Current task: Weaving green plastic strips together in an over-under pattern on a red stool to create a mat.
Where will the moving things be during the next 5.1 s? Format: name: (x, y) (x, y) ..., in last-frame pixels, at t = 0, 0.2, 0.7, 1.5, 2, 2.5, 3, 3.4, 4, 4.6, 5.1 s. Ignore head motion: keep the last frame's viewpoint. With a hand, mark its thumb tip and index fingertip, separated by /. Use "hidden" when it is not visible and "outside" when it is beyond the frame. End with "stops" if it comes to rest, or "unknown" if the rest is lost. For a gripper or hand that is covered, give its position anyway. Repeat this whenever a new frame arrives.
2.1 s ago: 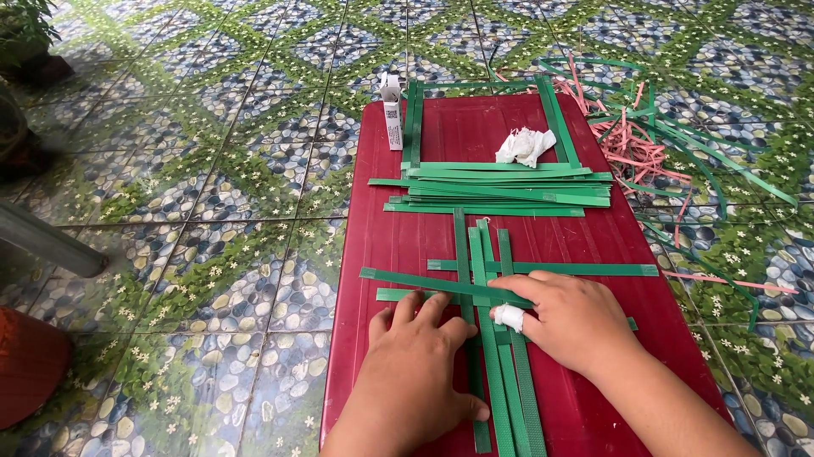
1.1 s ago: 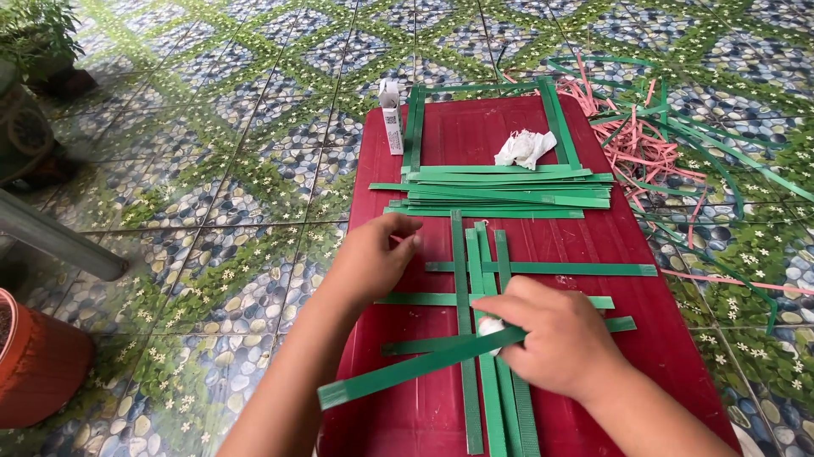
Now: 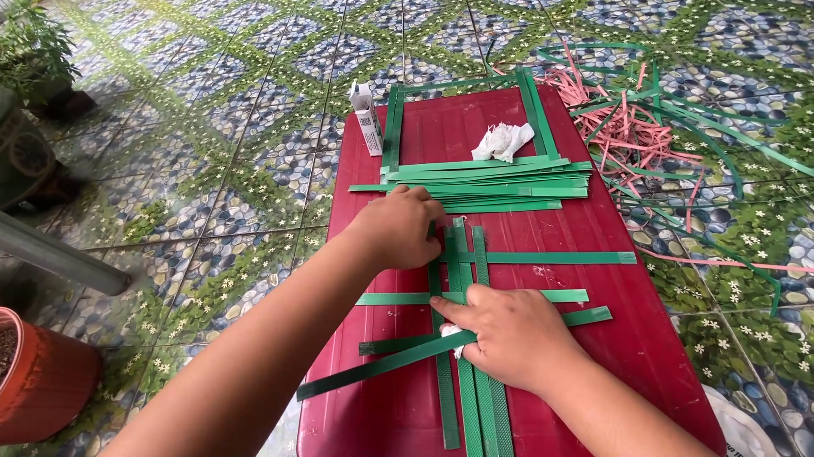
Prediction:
dark green plastic strip: (524, 258) (524, 258) (512, 238) (515, 239) (513, 240) (516, 238) (519, 238) (519, 237) (516, 224) (512, 217) (497, 226)
left hand: (433, 243)/(447, 222) (446, 259)/(427, 239) (438, 267)/(418, 249) (439, 258)/(435, 235) (428, 257)/(430, 236) (435, 260)/(428, 241) (439, 253)/(434, 236) (431, 262)/(434, 239) (442, 250)/(433, 242) (447, 247)/(444, 232) (440, 284)/(412, 237)

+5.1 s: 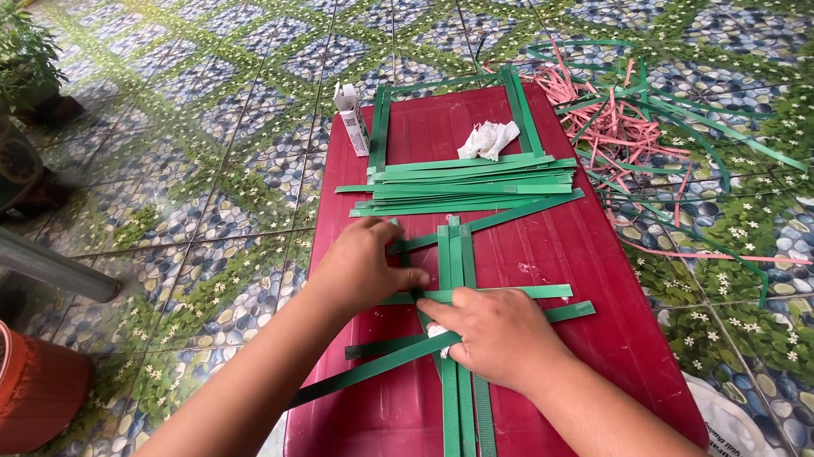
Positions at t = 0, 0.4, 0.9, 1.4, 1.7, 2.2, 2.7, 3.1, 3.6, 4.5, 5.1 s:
dark green plastic strip: (434, 344) (439, 339) (442, 336) (448, 329) (447, 328) (448, 325) (456, 320) (499, 274) (497, 285) (495, 291) (493, 291)
dark green plastic strip: (483, 223) (487, 223) (487, 223) (491, 221) (491, 232) (478, 249) stops
left hand: (428, 283)/(400, 236) (423, 299)/(418, 234) (433, 311)/(429, 239) (406, 262)/(421, 236) (387, 260)/(411, 249) (365, 271)/(393, 262) (375, 253)/(392, 234) (425, 346)/(396, 249) (412, 359)/(391, 252) (439, 347)/(414, 266) (437, 343)/(415, 267)
right hand: (453, 341)/(422, 302) (463, 335)/(441, 300) (468, 333)/(451, 311) (477, 318)/(458, 291) (469, 328)/(451, 289) (469, 326)/(448, 289) (489, 310)/(464, 282) (526, 289)/(508, 233) (518, 309)/(509, 236) (504, 337)/(500, 242) (505, 337)/(497, 245)

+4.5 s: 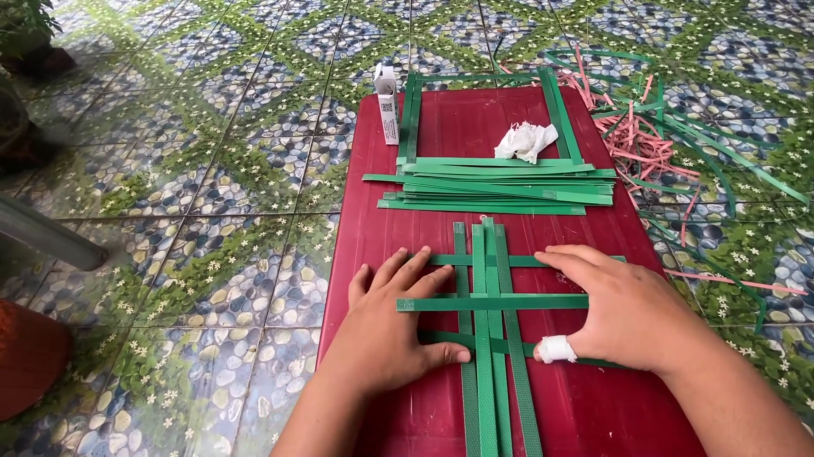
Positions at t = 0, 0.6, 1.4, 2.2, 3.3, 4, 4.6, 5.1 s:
dark green plastic strip: (529, 302) (527, 302) (512, 270) (520, 231) (622, 216) (629, 218) stops
left hand: (472, 357)/(448, 268) (470, 353)/(448, 270) (410, 253)/(412, 249) (393, 235)/(387, 226) (398, 244)/(400, 236) (397, 248)/(401, 239) (401, 250)/(405, 242) (402, 251)/(407, 242)
right hand: (539, 352)/(536, 252) (539, 351)/(534, 254) (557, 291)/(548, 269) (627, 230)/(634, 212) (685, 212)/(666, 203) (696, 214)/(671, 204) stops

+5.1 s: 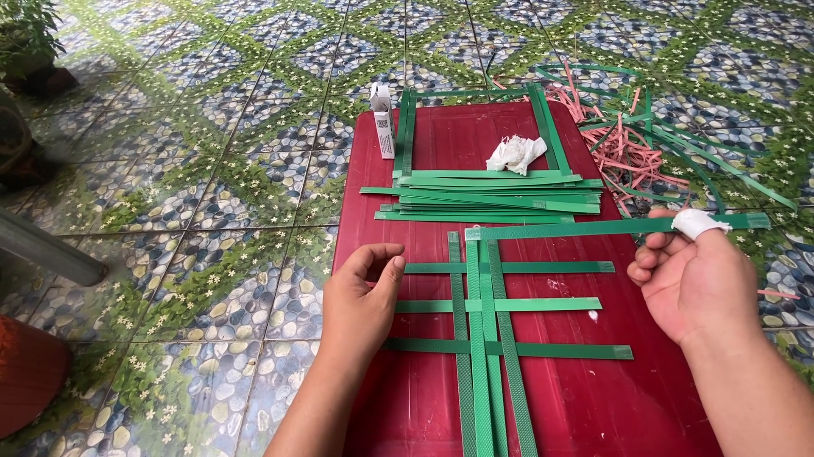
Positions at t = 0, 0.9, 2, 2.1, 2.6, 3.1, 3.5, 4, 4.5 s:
dark green plastic strip: (617, 227) (616, 227) (617, 226) (616, 226) (616, 226) (616, 227) (615, 227) (611, 235) (562, 252)
left hand: (398, 260)/(403, 251) (398, 260)/(404, 251) (398, 261)/(405, 253) (399, 260)/(404, 254) (398, 262)/(405, 254) (398, 262)/(405, 254) (398, 263)/(404, 255) (403, 265)/(408, 256) (427, 264)/(429, 258)
right hand: (683, 219)/(657, 212) (681, 219)/(658, 212) (681, 219)/(657, 211) (681, 219)/(657, 211) (681, 219)/(657, 211) (681, 220)/(657, 212) (680, 222)/(656, 214) (668, 222)/(649, 218) (626, 250)/(598, 236)

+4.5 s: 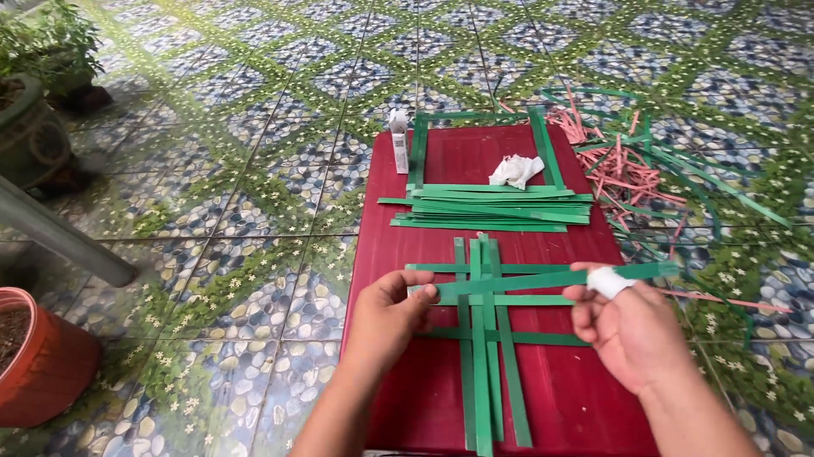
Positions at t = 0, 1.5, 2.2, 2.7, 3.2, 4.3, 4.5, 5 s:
dark green plastic strip: (544, 281) (512, 359) (533, 317) (549, 316) (555, 308) stops
left hand: (433, 288)/(434, 284) (427, 328)/(423, 311) (431, 335)/(433, 330) (443, 346)/(443, 337) stops
right hand: (599, 280)/(576, 268) (555, 360)/(568, 393) (575, 322)/(568, 361) (579, 326)/(584, 365) (578, 343)/(580, 353) stops

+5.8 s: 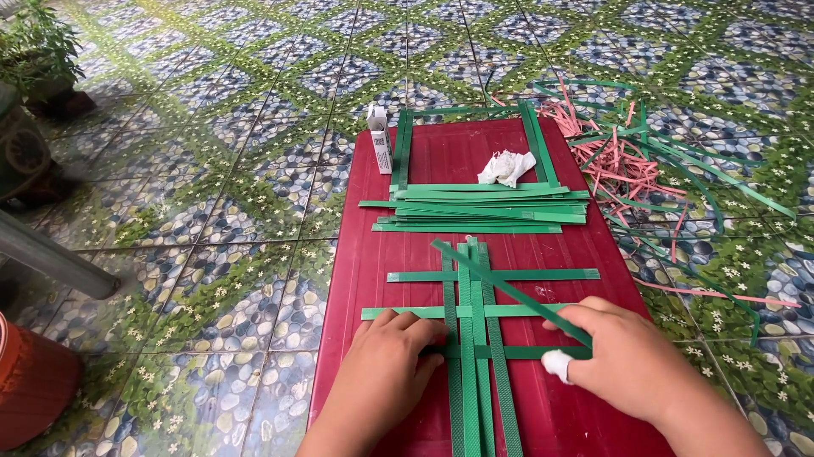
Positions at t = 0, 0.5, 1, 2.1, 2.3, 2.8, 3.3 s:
dark green plastic strip: (534, 306) (521, 315) (512, 329) (523, 335) (549, 304) (564, 252) (540, 267)
light green plastic strip: (474, 311) (474, 311) (474, 311) (474, 311) (474, 311) (474, 311) (465, 352)
dark green plastic strip: (496, 352) (499, 355) (508, 362) (567, 303) (580, 305) (550, 266) (527, 318)
dark green textured plastic strip: (454, 350) (455, 352) (455, 353) (436, 352) (427, 348) (381, 315) (463, 360)
dark green textured plastic strip: (497, 352) (497, 352) (497, 352) (497, 352) (497, 352) (497, 352) (480, 351)
left hand: (438, 357)/(443, 334) (439, 361)/(441, 346) (460, 365)/(455, 337) (435, 364)/(431, 343) (417, 371)/(417, 355) (387, 342)/(378, 343) (491, 379)/(451, 360)
right hand: (552, 360)/(551, 328) (552, 367)/(540, 348) (551, 374)/(548, 363) (584, 356)/(574, 362) (578, 327)/(580, 356) (586, 313)/(582, 313) (559, 315)/(574, 291)

